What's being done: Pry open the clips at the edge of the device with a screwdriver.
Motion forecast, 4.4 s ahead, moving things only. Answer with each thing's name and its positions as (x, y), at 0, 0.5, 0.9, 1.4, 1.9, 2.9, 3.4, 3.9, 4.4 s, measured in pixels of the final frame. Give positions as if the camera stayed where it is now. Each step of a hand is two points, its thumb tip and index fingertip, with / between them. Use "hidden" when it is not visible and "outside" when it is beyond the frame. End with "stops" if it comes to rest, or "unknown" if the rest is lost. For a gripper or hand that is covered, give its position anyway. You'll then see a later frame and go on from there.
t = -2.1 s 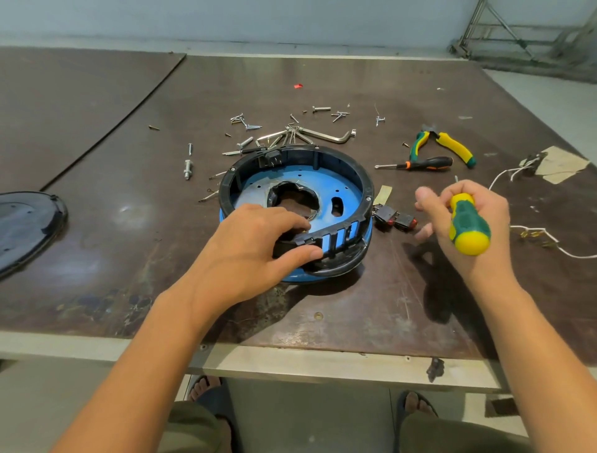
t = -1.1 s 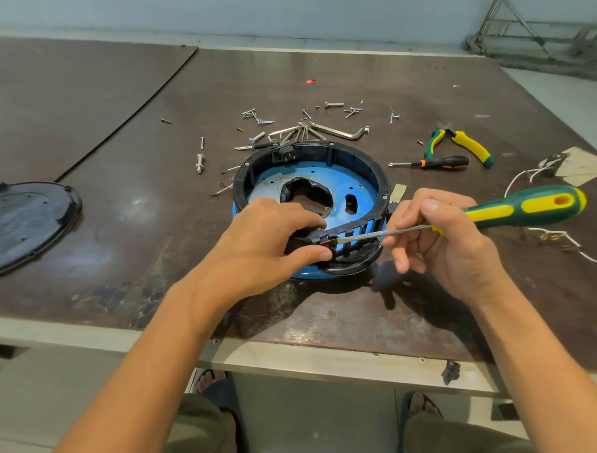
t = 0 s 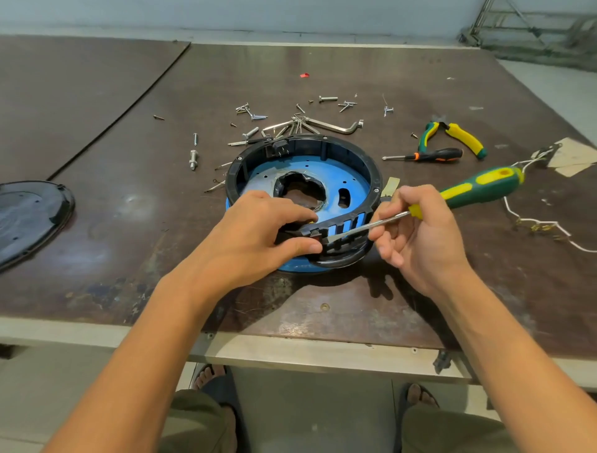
round blue and black appliance base: (303, 202) (304, 202) (304, 201) (306, 202) (304, 202) (306, 198) (308, 196) (310, 218) (296, 223)
green and yellow screwdriver: (432, 204) (437, 205) (449, 216) (425, 207) (427, 211) (396, 253) (454, 205) (410, 206) (426, 188)
black plastic socket clip: (279, 148) (279, 148) (279, 148) (279, 148) (279, 148) (279, 148) (279, 148) (247, 183) hidden
black and red switch: hidden hidden hidden hidden (324, 249) (377, 226) (400, 216) hidden hidden
left hand: (323, 242)/(320, 214) (323, 235)/(324, 218) (324, 237)/(326, 215) (325, 247)/(326, 226) (328, 255)/(322, 230) (338, 271)/(318, 236) (351, 265)/(330, 223) (358, 288)/(375, 222) (359, 264)/(306, 266)
right hand: (397, 190)/(389, 219) (393, 196)/(381, 223) (392, 198)/(376, 231) (393, 193)/(385, 221) (401, 176)/(375, 216) (338, 227)/(364, 237) (410, 190)/(432, 203) (373, 208)/(393, 200) (372, 174)/(395, 182)

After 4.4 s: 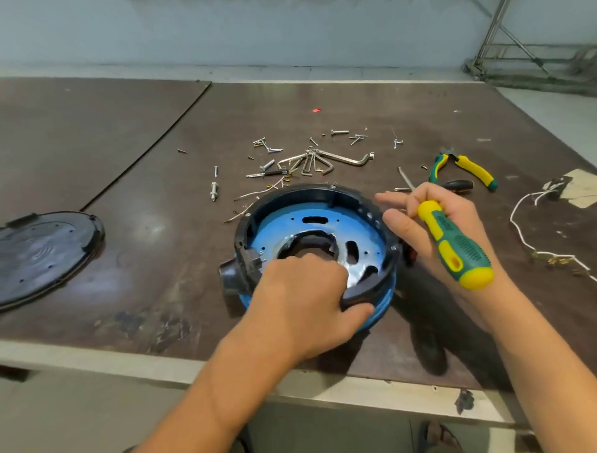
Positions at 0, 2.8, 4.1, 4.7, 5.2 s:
round blue and black appliance base: (315, 257) (304, 243) (301, 244) (297, 242) (293, 239)
green and yellow screwdriver: (440, 226) (429, 380) (405, 392) (423, 359) (436, 334)
left hand: (377, 299)/(325, 300) (344, 286)/(346, 244) (341, 276)/(345, 249) (341, 275)/(347, 246) (340, 271)/(333, 260)
right hand: (388, 212)/(410, 220) (387, 335)/(368, 341) (371, 354)/(382, 361) unknown

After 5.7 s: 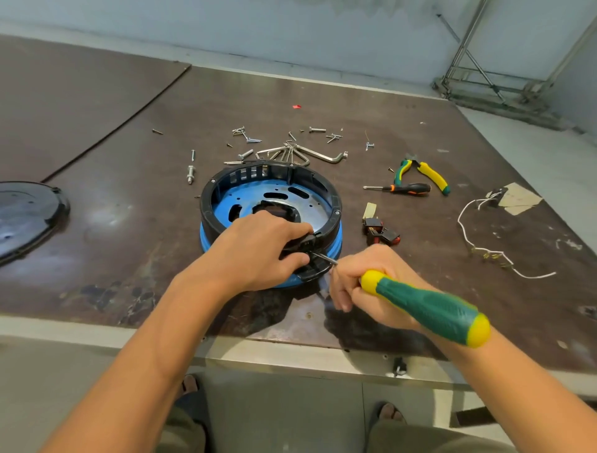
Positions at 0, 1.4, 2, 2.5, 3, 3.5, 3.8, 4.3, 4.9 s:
green and yellow screwdriver: (392, 291) (391, 280) (375, 269) (377, 295) (348, 267) (351, 267) (335, 270) (325, 253) (336, 253)
left hand: (310, 251)/(308, 240) (312, 243)/(312, 194) (305, 239)/(297, 235) (309, 231)/(299, 227) (317, 236)/(305, 241) (319, 239)/(316, 224) (319, 238)/(316, 225) (317, 233)/(314, 226) (317, 227)/(315, 227)
right hand: (361, 286)/(360, 300) (408, 282)/(391, 281) (382, 255)/(377, 269) (376, 304)/(368, 289) (343, 265)/(334, 251) (358, 259)/(347, 276) (334, 267)/(334, 279) (321, 245)/(343, 273) (333, 247)/(344, 272)

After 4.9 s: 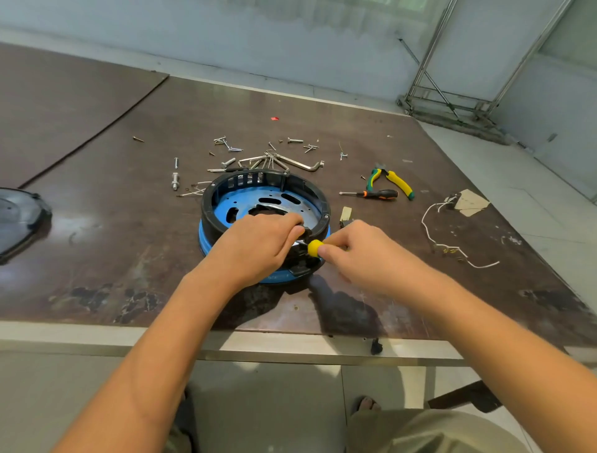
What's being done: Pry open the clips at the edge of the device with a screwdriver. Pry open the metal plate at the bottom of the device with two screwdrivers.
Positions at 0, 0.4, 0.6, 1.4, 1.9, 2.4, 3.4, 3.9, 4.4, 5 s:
round blue and black appliance base: (265, 225) (266, 224) (266, 224) (270, 221) (273, 219) (277, 214) (282, 205) (270, 217) (268, 218) (268, 221)
green and yellow screwdriver: (319, 249) (324, 222) (348, 201) (395, 215) (412, 230) (396, 232) stops
black plastic socket clip: hidden (298, 218) (294, 206) (372, 229) (383, 238) stops
left hand: (302, 226)/(299, 227) (296, 217)/(299, 209) (293, 210)/(295, 191) (320, 236)/(307, 215) (324, 233)/(303, 237) (325, 225)/(302, 231) (241, 166)/(227, 137) (263, 227)/(280, 228) (273, 231)/(283, 217) (242, 236)/(278, 218)
right hand: (316, 244)/(326, 266) (318, 205)/(337, 216) (342, 194)/(364, 225) (377, 227)/(388, 220) (403, 235)/(416, 230) (384, 218)/(386, 201) (310, 265)/(292, 250) (294, 275)/(281, 268) (388, 197)/(377, 183) (389, 204)/(385, 197)

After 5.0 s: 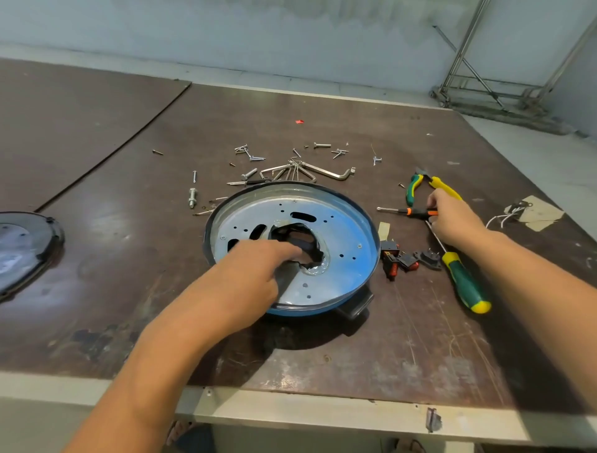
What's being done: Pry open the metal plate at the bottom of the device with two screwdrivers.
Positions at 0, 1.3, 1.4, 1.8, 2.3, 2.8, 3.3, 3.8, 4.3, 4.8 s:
round blue and black appliance base: (292, 248) (297, 247) (295, 248) (295, 249) (295, 249) (301, 250) (327, 239) (323, 257) stops
green and yellow screwdriver: (454, 265) (454, 265) (454, 265) (454, 265) (454, 265) (454, 265) (469, 271) (410, 241) (362, 263) (262, 214)
black and orange screwdriver: (415, 213) (341, 242) (339, 245) (341, 248) (344, 241) (462, 233) (456, 249) (406, 210) (352, 216) (422, 212)
left hand: (262, 268)/(305, 244) (305, 322)/(318, 303) (304, 322)/(320, 301) (305, 322)/(315, 304) (296, 329)/(305, 315) (329, 317)/(319, 288) (367, 304)/(352, 276) (354, 282)/(358, 236) (344, 281)/(368, 234) (238, 192)/(240, 184)
right hand: (435, 218)/(431, 209) (344, 221)/(344, 188) (344, 224)/(344, 190) (352, 221)/(353, 190) (357, 218)/(360, 187) (464, 228)/(478, 217) (456, 279)/(450, 263) (408, 236)/(407, 223) (367, 236)/(351, 218) (425, 229)/(415, 204)

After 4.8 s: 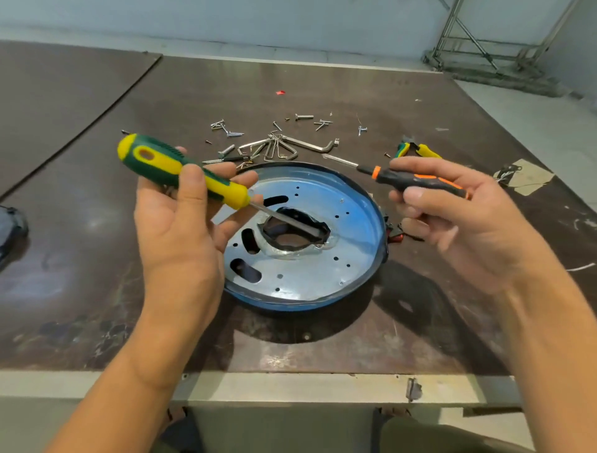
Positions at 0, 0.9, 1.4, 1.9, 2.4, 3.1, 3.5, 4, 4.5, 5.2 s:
green and yellow screwdriver: (220, 189) (251, 206) (252, 207) (250, 210) stops
black and orange screwdriver: (398, 178) (380, 221) (366, 216) (359, 221) (360, 221) (364, 217) (364, 217) (359, 213) stops
left hand: (193, 165)/(195, 156) (234, 180)/(237, 166) (243, 184)/(245, 176) (242, 186)/(242, 178) (241, 184)/(239, 177) (242, 184)/(194, 139) (241, 183)/(195, 136) (243, 182)/(196, 137) stops
right hand: (402, 196)/(392, 169) (371, 220)/(365, 218) (354, 222)/(360, 162) (346, 189)/(364, 154) (363, 177)/(368, 153) (391, 167)/(373, 156) (380, 166)/(373, 154) (372, 175)/(367, 151) (384, 173)/(370, 151) (375, 171)/(366, 151)

